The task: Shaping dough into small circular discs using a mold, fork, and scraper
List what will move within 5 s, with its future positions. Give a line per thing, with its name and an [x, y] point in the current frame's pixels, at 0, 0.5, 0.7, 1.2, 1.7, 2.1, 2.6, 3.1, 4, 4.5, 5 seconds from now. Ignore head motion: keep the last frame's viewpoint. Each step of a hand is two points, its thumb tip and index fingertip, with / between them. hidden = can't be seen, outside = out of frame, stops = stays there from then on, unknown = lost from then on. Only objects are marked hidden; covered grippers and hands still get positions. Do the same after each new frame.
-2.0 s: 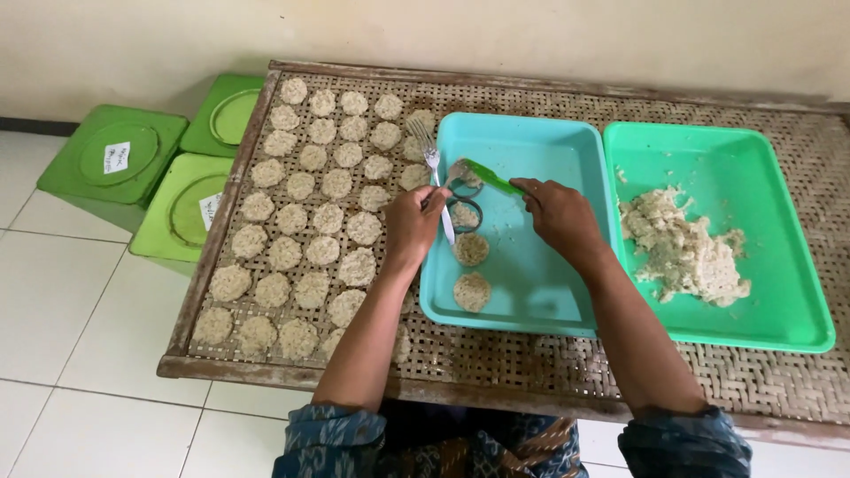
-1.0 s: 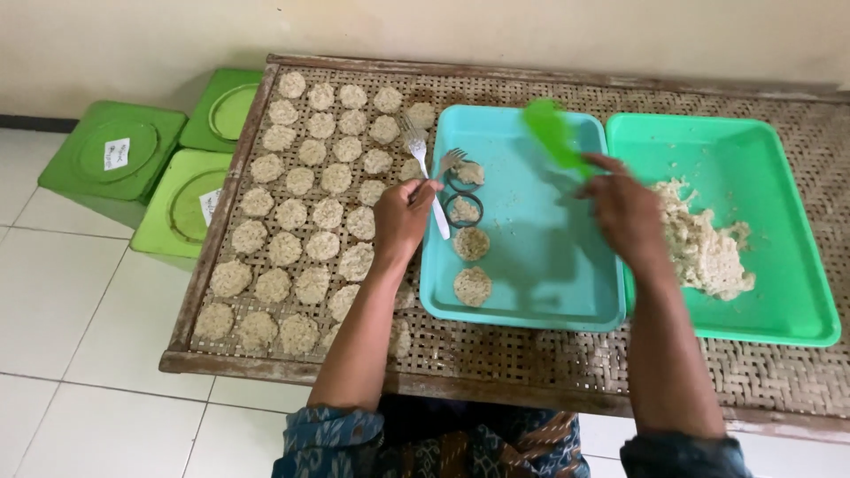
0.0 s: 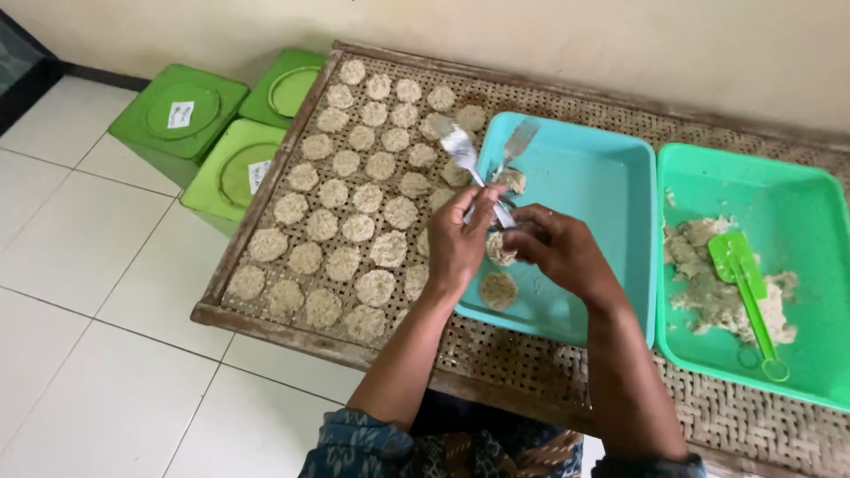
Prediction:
metal fork: [502, 166] [470, 208] [479, 218] [463, 216] [461, 224] [471, 226] [479, 221] stops
metal fork: [475, 175] [574, 173] [580, 174] [599, 186] [563, 196] [563, 192] [565, 201] [560, 204] [568, 195] stops
left hand: [489, 195]/[499, 189] [460, 224]/[459, 197] [467, 234]/[467, 208] [447, 230]/[443, 228] [445, 237]/[448, 226] [456, 237]/[459, 228] [463, 233]/[467, 226] [471, 230]/[476, 223] stops
right hand: [509, 238]/[508, 218] [606, 193]/[610, 179] [618, 196]/[620, 186] [643, 192]/[659, 188] [587, 196]/[578, 192] [590, 196]/[579, 194] [582, 200]/[571, 196] [573, 208]/[560, 204] [585, 201]/[574, 196] [581, 204]/[568, 200] [582, 207]/[568, 204]

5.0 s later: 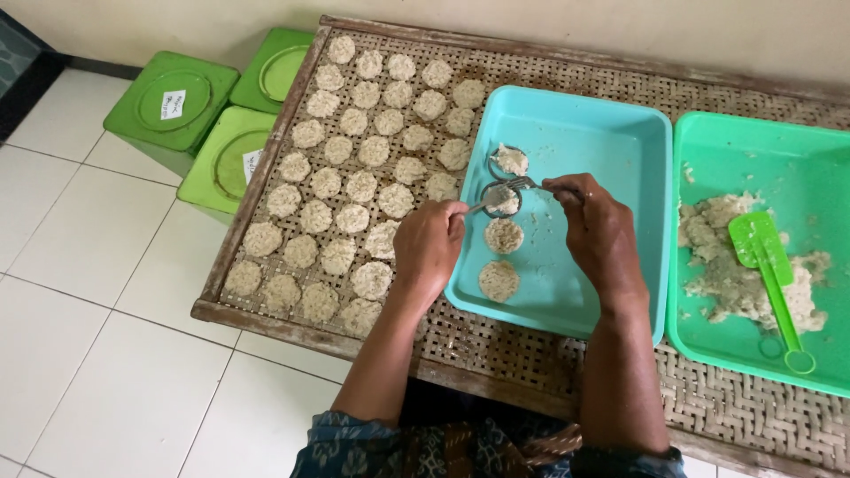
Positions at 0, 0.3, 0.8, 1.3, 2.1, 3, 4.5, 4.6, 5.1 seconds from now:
metal fork: [470, 208] [467, 217] [466, 213] [466, 222] [454, 223] [460, 219] [465, 207] stops
left hand: [458, 222]/[465, 213] [452, 226]/[460, 217] [452, 223]/[460, 215] [451, 232]/[460, 224] [440, 232]/[445, 224] [448, 231]/[455, 223] [453, 219]/[459, 213] stops
right hand: [567, 195]/[551, 192] [595, 184]/[584, 186] [575, 188]/[563, 190] [577, 191]/[562, 192] [566, 193]/[550, 190] [566, 200]/[551, 199] [559, 195]/[544, 189] [556, 197]/[540, 193] [551, 200]/[535, 196]

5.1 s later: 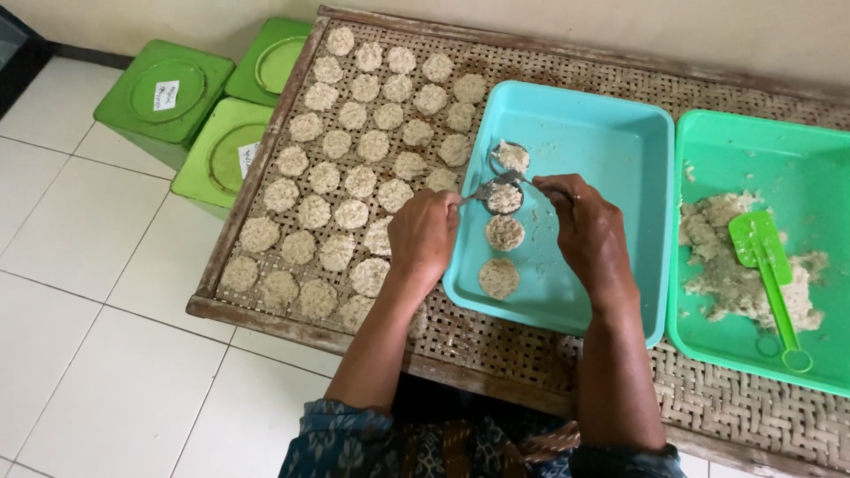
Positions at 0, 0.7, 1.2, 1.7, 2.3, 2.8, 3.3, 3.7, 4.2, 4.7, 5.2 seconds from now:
metal fork: [464, 199] [460, 209] [464, 207] [473, 205] [469, 198] [463, 204] [445, 203] [442, 205] [452, 212] [468, 211] [469, 204]
metal fork: [538, 185] [539, 188] [564, 189] [550, 183] [553, 186] [555, 193] [546, 193] [536, 196] [560, 198] [554, 190] [553, 181]
left hand: [449, 210]/[455, 205] [445, 219]/[451, 214] [450, 216]/[457, 209] [458, 215]/[466, 209] [456, 208]/[464, 202] [447, 211]/[454, 207] [429, 213]/[434, 206] [426, 218]/[431, 209] [436, 218]/[443, 211] [453, 223]/[459, 216] [457, 216]/[464, 210]
right hand: [556, 195]/[540, 191] [558, 197]/[542, 195] [591, 191]/[578, 189] [570, 188]/[556, 185] [577, 191]/[561, 186] [582, 191]/[565, 188] [566, 193]/[553, 189] [560, 199]/[545, 194] [582, 195]/[567, 196] [580, 189]/[566, 187] [576, 187]/[562, 181]

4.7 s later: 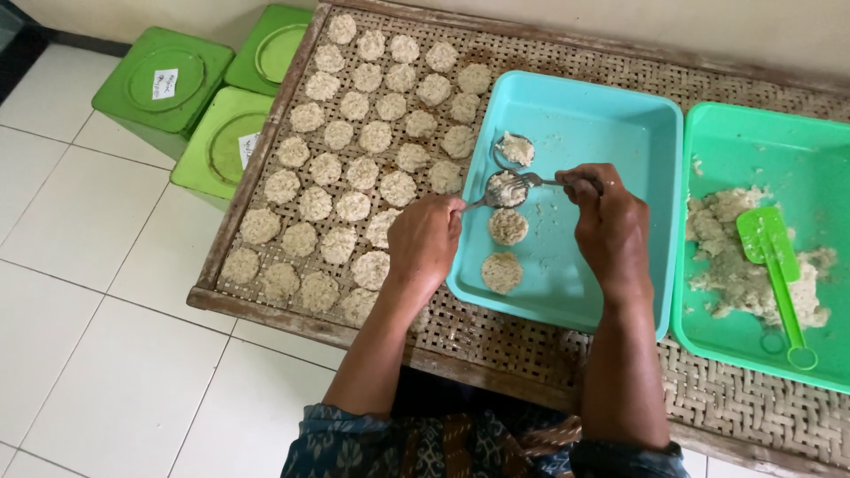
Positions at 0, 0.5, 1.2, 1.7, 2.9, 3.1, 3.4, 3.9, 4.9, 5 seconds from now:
metal fork: [469, 204] [470, 197] [472, 194] [450, 194] [465, 201] [469, 202] [473, 206] [467, 169] [482, 163] [482, 164]
metal fork: [556, 183] [555, 173] [555, 178] [539, 181] [561, 182] [556, 184] [573, 184] [594, 113] [581, 129] [578, 125]
left hand: [454, 217]/[460, 209] [458, 209]/[465, 203] [460, 206]/[467, 200] [434, 203]/[440, 197] [451, 213]/[457, 207] [454, 214]/[461, 206] [458, 215]/[465, 209] [456, 177]/[462, 173] [471, 170]/[481, 165] [471, 171]/[482, 166]
right hand: [584, 181]/[569, 180] [579, 180]/[565, 174] [576, 182]/[561, 178] [560, 190]/[545, 184] [588, 184]/[572, 180] [582, 186]/[565, 181] [600, 182]/[587, 180] [628, 101]/[623, 81] [620, 96]/[608, 95] [622, 94]/[609, 93]

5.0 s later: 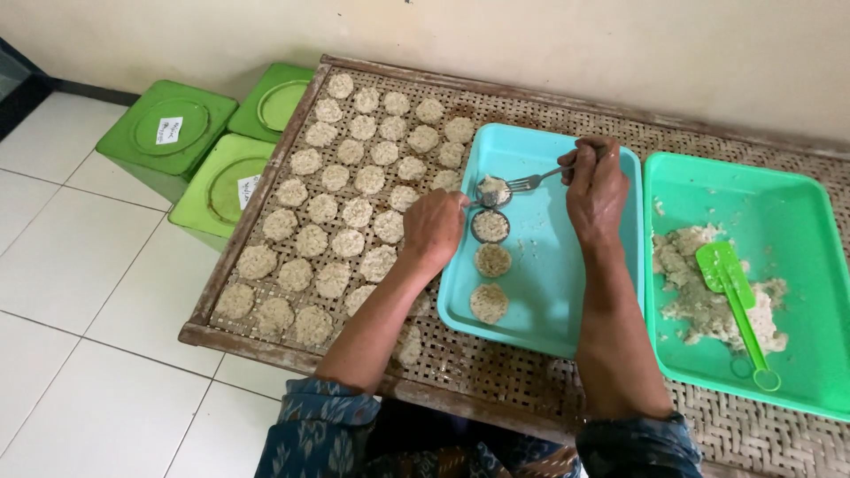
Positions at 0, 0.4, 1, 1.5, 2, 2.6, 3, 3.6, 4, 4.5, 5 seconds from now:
metal fork: [467, 204] [473, 202] [472, 202] [462, 202] [460, 200] [462, 198] [447, 194] [454, 194] [465, 195] stops
metal fork: [552, 173] [546, 175] [547, 174] [542, 173] [528, 177] [532, 163] [526, 170] [528, 170] [527, 171] [540, 162] [532, 162]
left hand: [458, 210]/[468, 206] [464, 208]/[472, 204] [462, 208]/[470, 205] [454, 211]/[461, 207] [450, 208]/[457, 205] [449, 207]/[457, 202] [438, 203]/[445, 197] [445, 201]/[453, 198] [461, 196]/[462, 200] stops
right hand: [588, 148]/[577, 147] [568, 152]/[561, 155] [574, 151]/[564, 154] [573, 154]/[564, 153] [550, 156]/[544, 156] [558, 141]/[557, 145] [554, 141]/[549, 146] [555, 143]/[551, 146] [548, 147]/[545, 148] [561, 144]/[554, 146] [547, 147]/[543, 149]

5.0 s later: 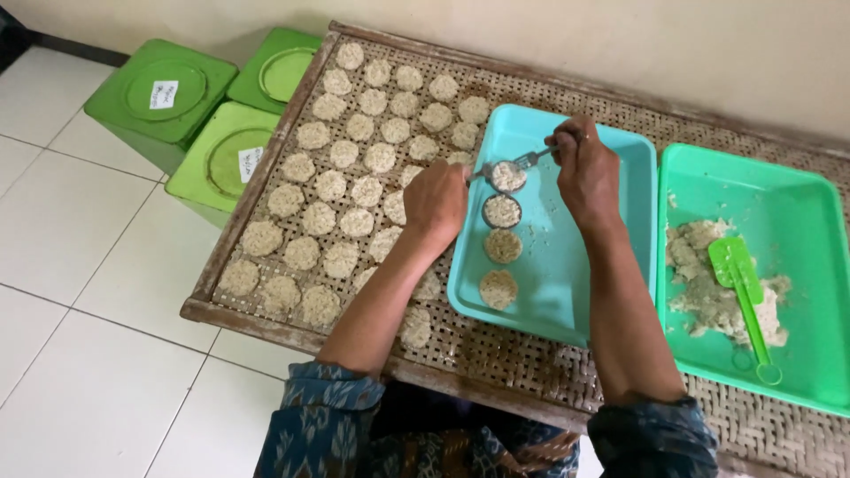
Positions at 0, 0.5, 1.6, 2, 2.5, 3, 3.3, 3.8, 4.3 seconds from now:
metal fork: [471, 177] [469, 176] [462, 177] [460, 176] [463, 175] [462, 175] [465, 176] [465, 203] [467, 220]
metal fork: [549, 150] [541, 152] [536, 158] [527, 153] [528, 148] [524, 152] [521, 149] [596, 185] [593, 205]
left hand: [466, 183]/[466, 186] [461, 182]/[465, 189] [453, 181]/[455, 184] [452, 183]/[452, 184] [453, 183]/[455, 182] [451, 183]/[455, 181] [454, 184]/[456, 182] [450, 211]/[453, 205] [458, 230]/[462, 223]
right hand: [566, 136]/[561, 137] [559, 131]/[555, 133] [552, 142]/[549, 143] [543, 132]/[539, 135] [553, 122]/[552, 126] [542, 124]/[541, 127] [540, 124]/[539, 127] [632, 165]/[629, 162] [640, 188]/[629, 187]

